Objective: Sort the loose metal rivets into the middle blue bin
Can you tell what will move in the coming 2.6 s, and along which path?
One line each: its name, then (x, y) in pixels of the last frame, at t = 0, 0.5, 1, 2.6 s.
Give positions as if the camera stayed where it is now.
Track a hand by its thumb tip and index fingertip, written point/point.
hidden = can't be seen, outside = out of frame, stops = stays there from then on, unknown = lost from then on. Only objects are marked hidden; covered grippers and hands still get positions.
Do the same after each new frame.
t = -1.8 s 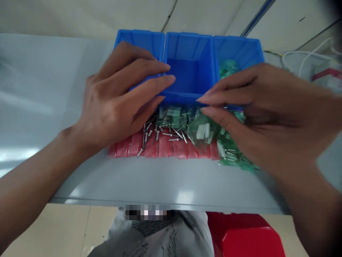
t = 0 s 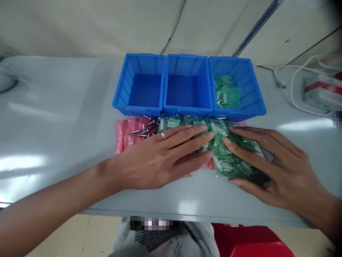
left hand: (191, 171)/(211, 152) (157, 115)/(172, 96) (167, 128)/(180, 109) (165, 114)/(173, 103)
right hand: (228, 174)/(228, 142) (205, 110)/(199, 97) (249, 155)/(242, 126) (233, 118)/(226, 107)

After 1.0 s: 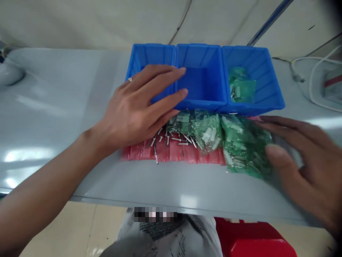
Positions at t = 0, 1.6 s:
left hand: (175, 122)/(190, 102) (173, 107)/(182, 96)
right hand: (260, 152)/(254, 121) (246, 112)/(238, 101)

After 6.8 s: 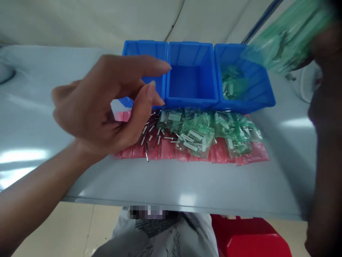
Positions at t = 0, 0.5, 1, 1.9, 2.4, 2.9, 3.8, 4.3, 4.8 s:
green plastic bag of screws and anchors: (218, 91) (237, 88) (250, 87) (236, 84) (236, 84) (236, 84) (236, 84) hidden hidden
green plastic bag of screws and anchors: (196, 138) (196, 138) (196, 138) (196, 138) (194, 138) (213, 112) (199, 108) (196, 106) (241, 80)

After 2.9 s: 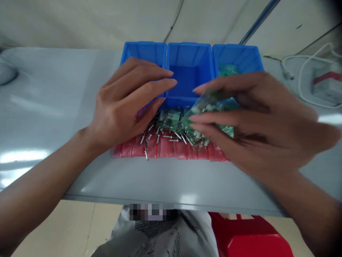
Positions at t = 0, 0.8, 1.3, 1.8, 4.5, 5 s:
green plastic bag of screws and anchors: (209, 111) (196, 108) (193, 106) (238, 80) (229, 84) (229, 84)
left hand: (162, 106)/(180, 89) (168, 113)/(189, 97) (181, 110)/(180, 76) (158, 91)/(166, 76) unknown
right hand: (193, 125)/(184, 124) (201, 107)/(218, 71) unknown

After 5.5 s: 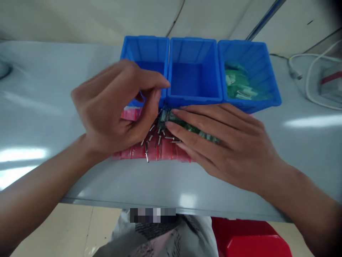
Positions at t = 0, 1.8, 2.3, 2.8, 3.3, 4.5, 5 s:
green plastic bag of screws and anchors: (206, 133) (219, 101) (196, 94) (219, 94) (211, 116) (236, 77) (243, 85)
right hand: (179, 142)/(169, 128) (226, 95)/(234, 80) (232, 100)/(220, 65) (219, 105)/(226, 72) (220, 101)/(207, 103) (233, 90)/(232, 91) (181, 149)/(170, 137)

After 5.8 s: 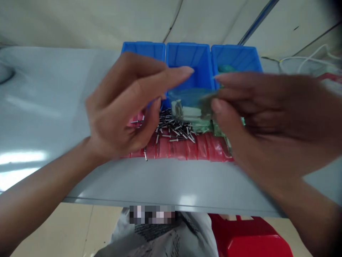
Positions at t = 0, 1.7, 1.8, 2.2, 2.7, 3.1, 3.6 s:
green plastic bag of screws and anchors: hidden (192, 81) (201, 100) (188, 108) (286, 35) (235, 78) (233, 76)
left hand: (161, 106)/(195, 72) (180, 99)/(167, 79) (183, 106)/(175, 75) (181, 96)/(173, 76) (167, 86)/(173, 73) (161, 81)/(166, 75) (155, 77)/(156, 73)

